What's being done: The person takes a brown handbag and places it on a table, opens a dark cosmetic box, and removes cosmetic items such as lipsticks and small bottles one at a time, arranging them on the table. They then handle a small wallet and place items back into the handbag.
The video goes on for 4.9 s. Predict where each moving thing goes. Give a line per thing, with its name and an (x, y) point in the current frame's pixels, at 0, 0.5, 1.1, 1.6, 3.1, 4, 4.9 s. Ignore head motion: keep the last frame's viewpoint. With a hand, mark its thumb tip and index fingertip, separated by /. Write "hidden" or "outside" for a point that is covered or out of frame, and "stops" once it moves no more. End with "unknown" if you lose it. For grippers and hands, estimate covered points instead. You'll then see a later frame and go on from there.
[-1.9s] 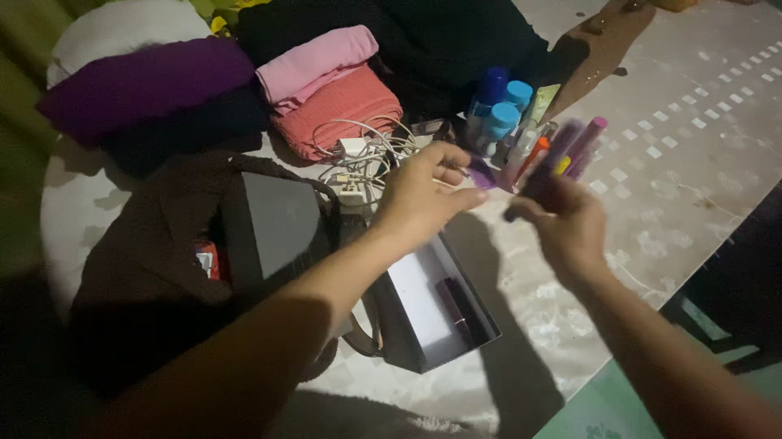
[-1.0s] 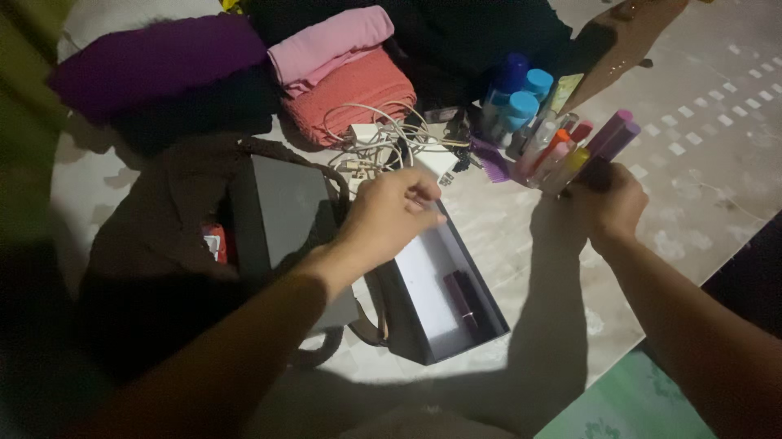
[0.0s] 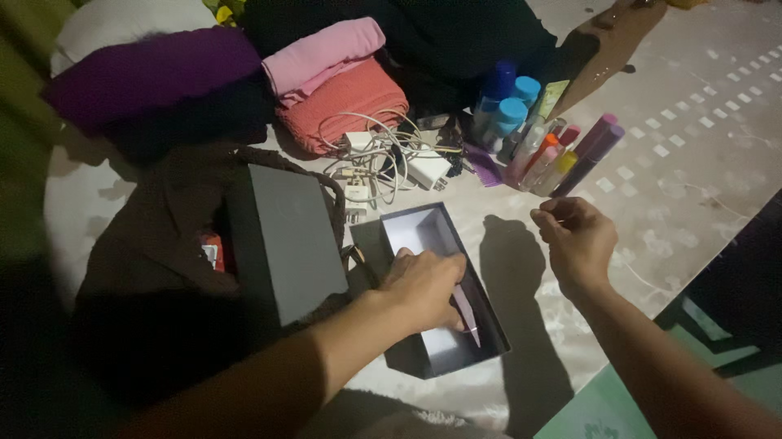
dark maroon lipstick case: (466, 311) (465, 286) (458, 214) (589, 190) (594, 186) stops
dark box base with white interior: (442, 289) (443, 293) (443, 293) (443, 293) (443, 293) (463, 262) (458, 269)
dark gray box lid: (290, 244) (290, 244) (290, 244) (290, 244) (291, 261) (327, 158) (474, 197)
left hand: (457, 331)/(452, 284) (467, 281)/(457, 253) (462, 190)/(435, 177) (434, 206)/(420, 189) (278, 207)/(207, 174) (278, 100)/(260, 100) (446, 137)/(380, 122)
right hand: (538, 214)/(543, 210) (510, 197)/(502, 194) (460, 238)/(459, 208) (565, 209)/(578, 193) (512, 189)/(522, 171) (479, 237)/(474, 207) (478, 228)/(513, 118)

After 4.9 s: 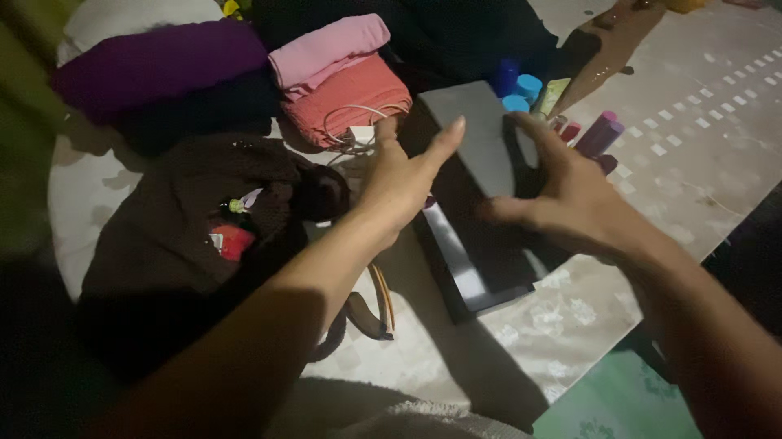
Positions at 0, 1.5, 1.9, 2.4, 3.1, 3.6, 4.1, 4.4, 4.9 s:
dark gray box lid: (489, 183) (561, 261) stops
brown sunglasses: (375, 302) (377, 293) (374, 277) (412, 187) (606, 123) (660, 119) (622, 142) (610, 149) (609, 144)
left hand: (461, 129)/(394, 116) (362, 252)/(349, 231) (343, 251)/(338, 242) (382, 189)/(379, 166) (507, 155)/(478, 140) (452, 194)/(438, 181) (440, 198)/(425, 184) (437, 204)/(423, 193) (440, 207)/(425, 194)
right hand: (489, 215)/(521, 115) (504, 233)/(522, 191) (426, 252)/(429, 226) (439, 229)/(434, 184) (655, 172)/(656, 159) (735, 109)/(716, 122) (680, 129)/(643, 147) (601, 165)/(609, 167) (590, 195)/(590, 181)

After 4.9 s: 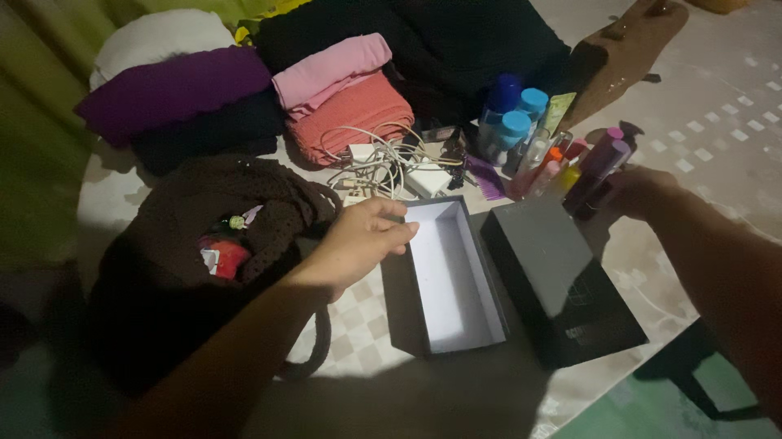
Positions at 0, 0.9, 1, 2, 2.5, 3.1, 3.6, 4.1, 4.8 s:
brown sunglasses: (628, 152) (639, 148) (624, 133) stops
pink bottle with white cap: hidden hidden hidden hidden hidden hidden hidden (157, 268) (195, 254)
brown crocheted handbag: (205, 266) (205, 266) (205, 266) (205, 266) (205, 266) (214, 282) (216, 285) (225, 287) (227, 290)
left hand: (415, 229)/(406, 215) (412, 231)/(403, 218) (411, 230)/(403, 218) (354, 220)/(344, 203) (288, 224)/(283, 197) (219, 255)/(225, 221) (177, 271)/(177, 256) (149, 302)/(174, 254) (193, 274)/(200, 249)
right hand: (607, 208)/(607, 193) (633, 166)/(651, 173) (631, 163)/(656, 160) (638, 132)/(649, 117) (575, 162)/(577, 151) (388, 273)/(384, 257) (254, 287)/(239, 269) (238, 290)/(248, 284) (272, 306)/(260, 281)

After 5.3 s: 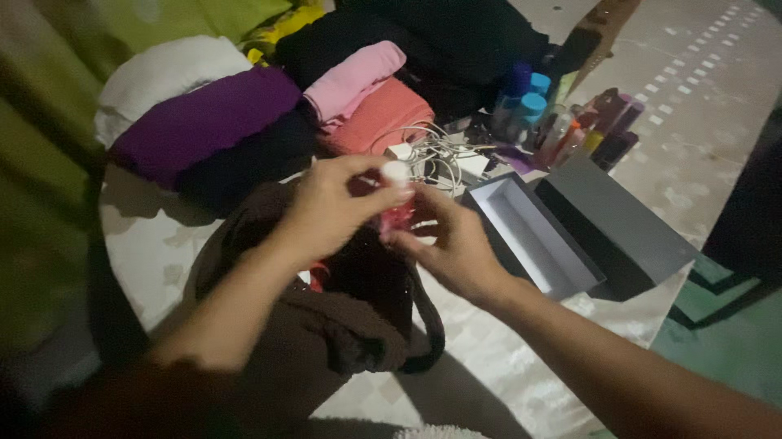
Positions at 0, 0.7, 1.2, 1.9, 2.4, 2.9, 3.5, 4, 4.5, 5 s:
pink bottle with white cap: (395, 205) (493, 183) (489, 166) (559, 113) (662, 119) (636, 140) (626, 144) stops
small red zip wallet: (315, 277) (315, 277) (315, 277) (315, 277) (315, 277) (315, 277) (315, 277) (309, 273) (304, 271) (330, 243)
left hand: (405, 196)/(403, 177) (333, 311)/(318, 283) (299, 294)/(301, 261) (330, 277)/(330, 242) (331, 271)/(336, 238) (334, 272)/(333, 245) (319, 285)/(324, 255) (300, 291)/(303, 253) (291, 256)/(291, 250) (310, 211)/(309, 209)
right hand: (394, 235)/(395, 192) (493, 197)/(511, 186) (497, 184)/(508, 155) (577, 114)/(598, 83) (672, 123)/(706, 106) (639, 149)/(660, 128) (644, 159)/(663, 132) (610, 145)/(632, 123) (400, 215)/(392, 199) (369, 240)/(356, 204)

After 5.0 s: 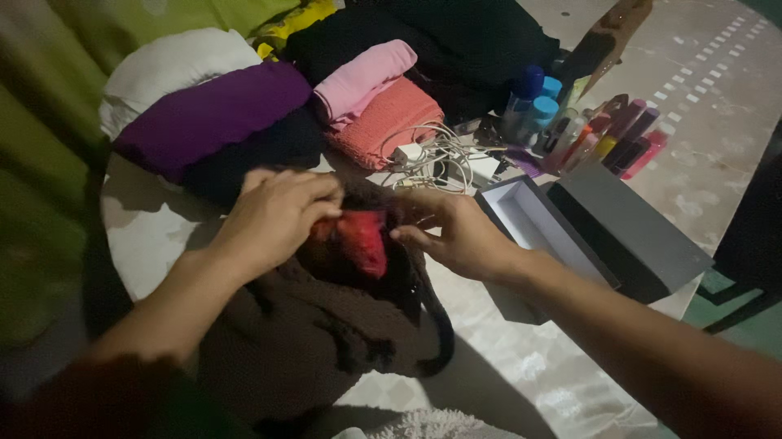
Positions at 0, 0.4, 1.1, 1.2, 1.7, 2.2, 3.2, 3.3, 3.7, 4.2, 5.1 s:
small red zip wallet: (357, 239) (400, 239) (421, 227) (421, 228) (423, 229) (416, 205) (450, 194) (450, 199) (455, 205) (452, 220) (451, 239)
small silver foil packet: hidden hidden hidden hidden hidden hidden (449, 193) (446, 194) (450, 198) (448, 209) (451, 215)
left hand: (337, 206)/(334, 204) (395, 202)/(387, 190) (421, 221)/(417, 203) (417, 209)/(414, 197) (394, 188)/(397, 184) (370, 163)/(375, 159) (431, 167)/(417, 150) (428, 169)/(416, 141) (426, 171)/(418, 137) (425, 180)/(429, 147) (434, 182)/(433, 170)
right hand: (397, 237)/(384, 201) (422, 216)/(420, 204) (446, 204)/(433, 202) (447, 200)/(432, 196) (456, 209)/(450, 206) (495, 229)/(490, 219) (495, 200)/(491, 186) (494, 201)/(495, 182) (464, 214)/(472, 183) (455, 220)/(457, 184) (450, 236)/(452, 208)

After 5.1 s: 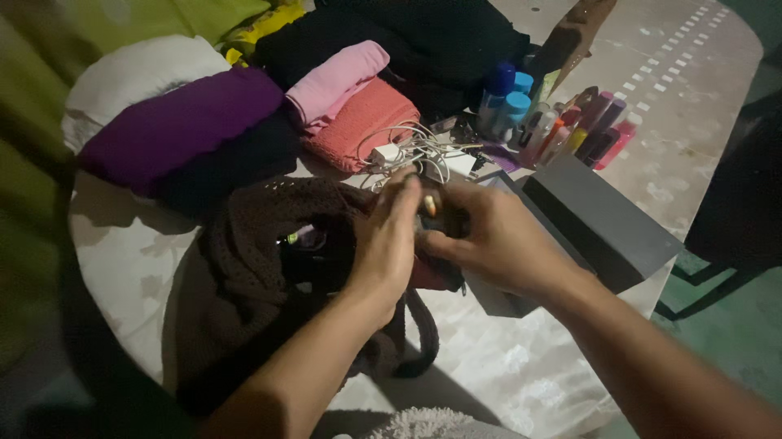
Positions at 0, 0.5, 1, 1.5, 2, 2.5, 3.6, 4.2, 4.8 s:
small red zip wallet: (428, 244) (428, 249) (430, 251) (428, 250) (435, 237) (421, 240) (405, 241) (406, 242) (415, 243)
small silver foil packet: (428, 219) (422, 224) (426, 223) (427, 229) (430, 219) (455, 192) (490, 208) (499, 216) (495, 203)
left hand: (408, 186)/(409, 174) (396, 193)/(405, 186) (400, 197)/(412, 183) (400, 193)/(413, 177) (407, 193)/(407, 169) (382, 193)/(386, 204) (362, 197)/(365, 203) (362, 197)/(366, 201) (373, 198)/(382, 213)
right hand: (428, 240)/(429, 212) (430, 241)/(436, 223) (430, 248)/(425, 225) (433, 253)/(435, 230) (435, 221)/(435, 201) (476, 192)/(470, 181) (491, 204)/(485, 197) (514, 227)/(511, 196) (516, 206)/(502, 189)

